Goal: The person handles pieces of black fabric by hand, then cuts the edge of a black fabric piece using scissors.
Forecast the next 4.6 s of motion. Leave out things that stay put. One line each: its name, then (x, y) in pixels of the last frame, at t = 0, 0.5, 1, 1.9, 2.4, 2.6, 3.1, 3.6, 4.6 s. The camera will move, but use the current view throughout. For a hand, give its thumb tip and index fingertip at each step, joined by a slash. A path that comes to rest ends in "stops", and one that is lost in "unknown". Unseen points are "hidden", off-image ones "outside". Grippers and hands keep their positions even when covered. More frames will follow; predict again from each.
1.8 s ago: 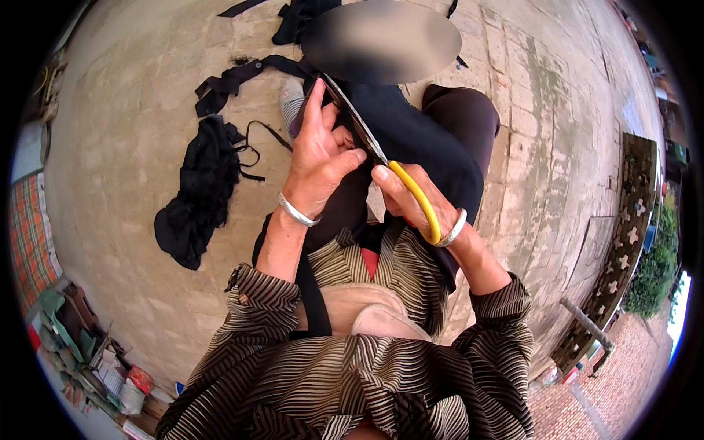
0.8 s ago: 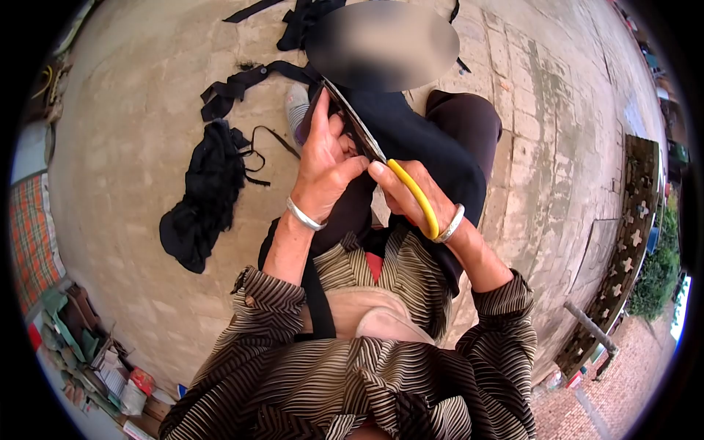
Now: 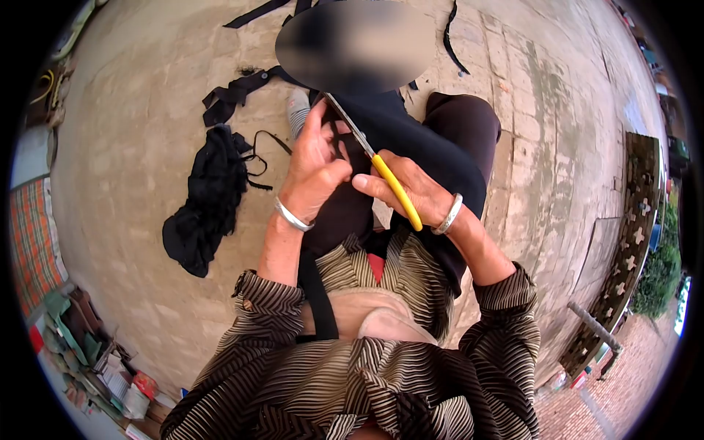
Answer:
scissors with yellow and red handles: (373, 156) (366, 218) (512, 210) (523, 221) (550, 248) (526, 234) (501, 230) (461, 250) (447, 258)
wide black fabric piece: (418, 143) (419, 154) (427, 156) (431, 166) (434, 190) (424, 170) (426, 171) (419, 168) (426, 173)
thin black fabric trimming: (338, 143) (184, 137) hidden hidden hidden hidden hidden hidden hidden
left hand: (351, 162)/(335, 98) (199, 139)/(176, 138) (331, 85)/(316, 120) (341, 95)/(335, 96) (359, 144)/(356, 149) (360, 157)/(355, 162) (381, 163)/(352, 123) (365, 166)/(371, 144) (382, 178)/(377, 140)
right hand: (354, 182)/(384, 185) (359, 251)/(392, 247) (491, 219)/(500, 219) (492, 225)/(504, 222) (525, 251)/(530, 247) (511, 235)/(509, 237) (477, 248)/(476, 241) (447, 271)/(454, 268) (443, 296)/(450, 279)

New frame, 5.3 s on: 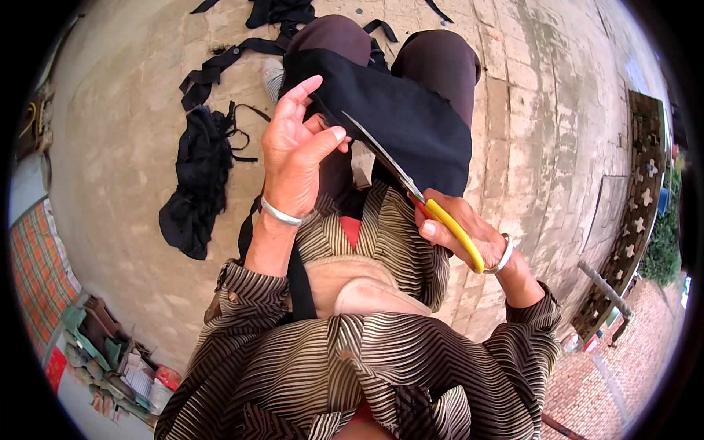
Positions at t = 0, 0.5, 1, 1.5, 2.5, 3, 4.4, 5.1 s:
scissors with yellow and red handles: (417, 195) (405, 187) (404, 186) (397, 181) (386, 172) (382, 173) (387, 173) (388, 174)
wide black fabric piece: (394, 115) (387, 112) (386, 112) (381, 111) (378, 112) (373, 113) (380, 110) (379, 112)
left hand: (342, 132)/(324, 79) (340, 130)/(319, 76) (341, 131)/(316, 71) (338, 129)/(312, 70) (337, 130)/(306, 64) (328, 131)/(303, 65) (304, 105)/(295, 112) (313, 105)/(307, 97)
right hand: (411, 230)/(428, 223) (396, 219)/(421, 212) (397, 207)/(424, 215) (392, 230)/(419, 209) (374, 213)/(407, 207) (370, 196)/(412, 206) (380, 196)/(412, 204) (383, 203)/(411, 209)

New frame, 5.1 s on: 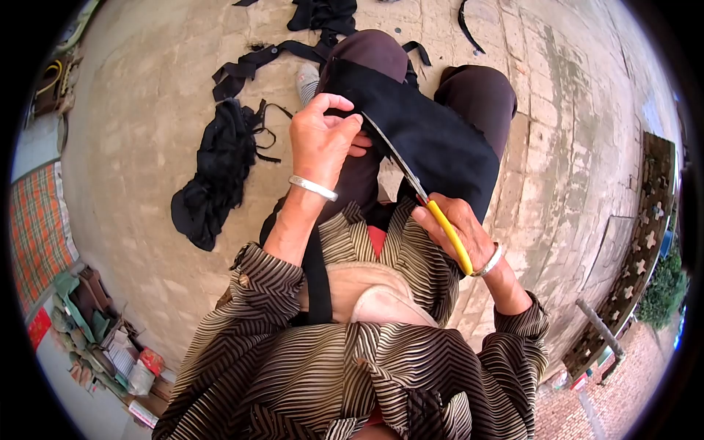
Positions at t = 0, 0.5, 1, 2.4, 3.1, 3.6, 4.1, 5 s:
scissors with yellow and red handles: (420, 191) (418, 190) (414, 189) (407, 179) (400, 173) (399, 167) (394, 161) (389, 155)
wide black fabric piece: (420, 132) (419, 131) (418, 129) (405, 128) (400, 128) (396, 129) stops
left hand: (360, 116)/(354, 107) (358, 117)/(350, 97) (366, 132)/(345, 94) (361, 141)/(326, 84) (361, 140)/(322, 77) (358, 140)/(316, 75) stops
right hand: (414, 217)/(435, 227) (409, 212)/(434, 224) (405, 210)/(432, 222) (395, 209)/(422, 211) (388, 199)/(420, 205) (385, 182)/(415, 197) (382, 194)/(412, 190) (378, 190)/(403, 189)

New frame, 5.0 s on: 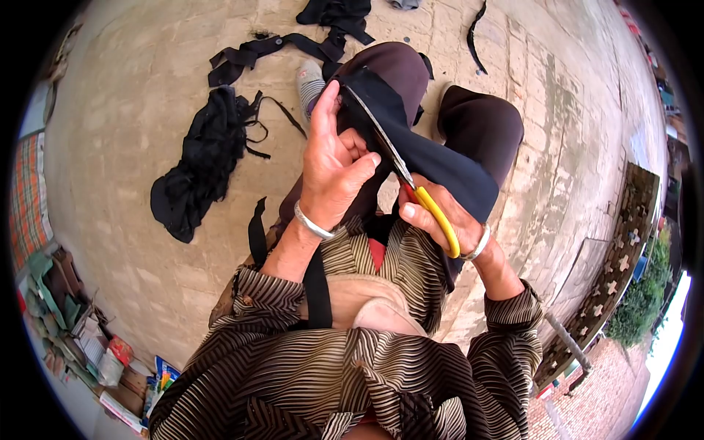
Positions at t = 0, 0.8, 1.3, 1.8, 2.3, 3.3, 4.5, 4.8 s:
scissors with yellow and red handles: (407, 176) (408, 175) (406, 174) (400, 180) (396, 180) (391, 173) (378, 162) (379, 163)
thin black fabric trimming: hidden hidden hidden hidden hidden hidden (334, 129) (312, 132)
left hand: (380, 158)/(342, 83) (376, 155)/(333, 83) (374, 158)/(334, 82) (345, 115)/(332, 112) (348, 125)/(346, 130) (343, 127)/(343, 133) (340, 132)/(344, 137) (303, 126)/(312, 127)
right hand: (397, 212)/(413, 209) (400, 199)/(409, 210) (401, 184)/(408, 216) (385, 195)/(414, 211) (381, 207)/(410, 211) (377, 189)/(404, 206) (363, 180)/(397, 193) (367, 198)/(395, 197)

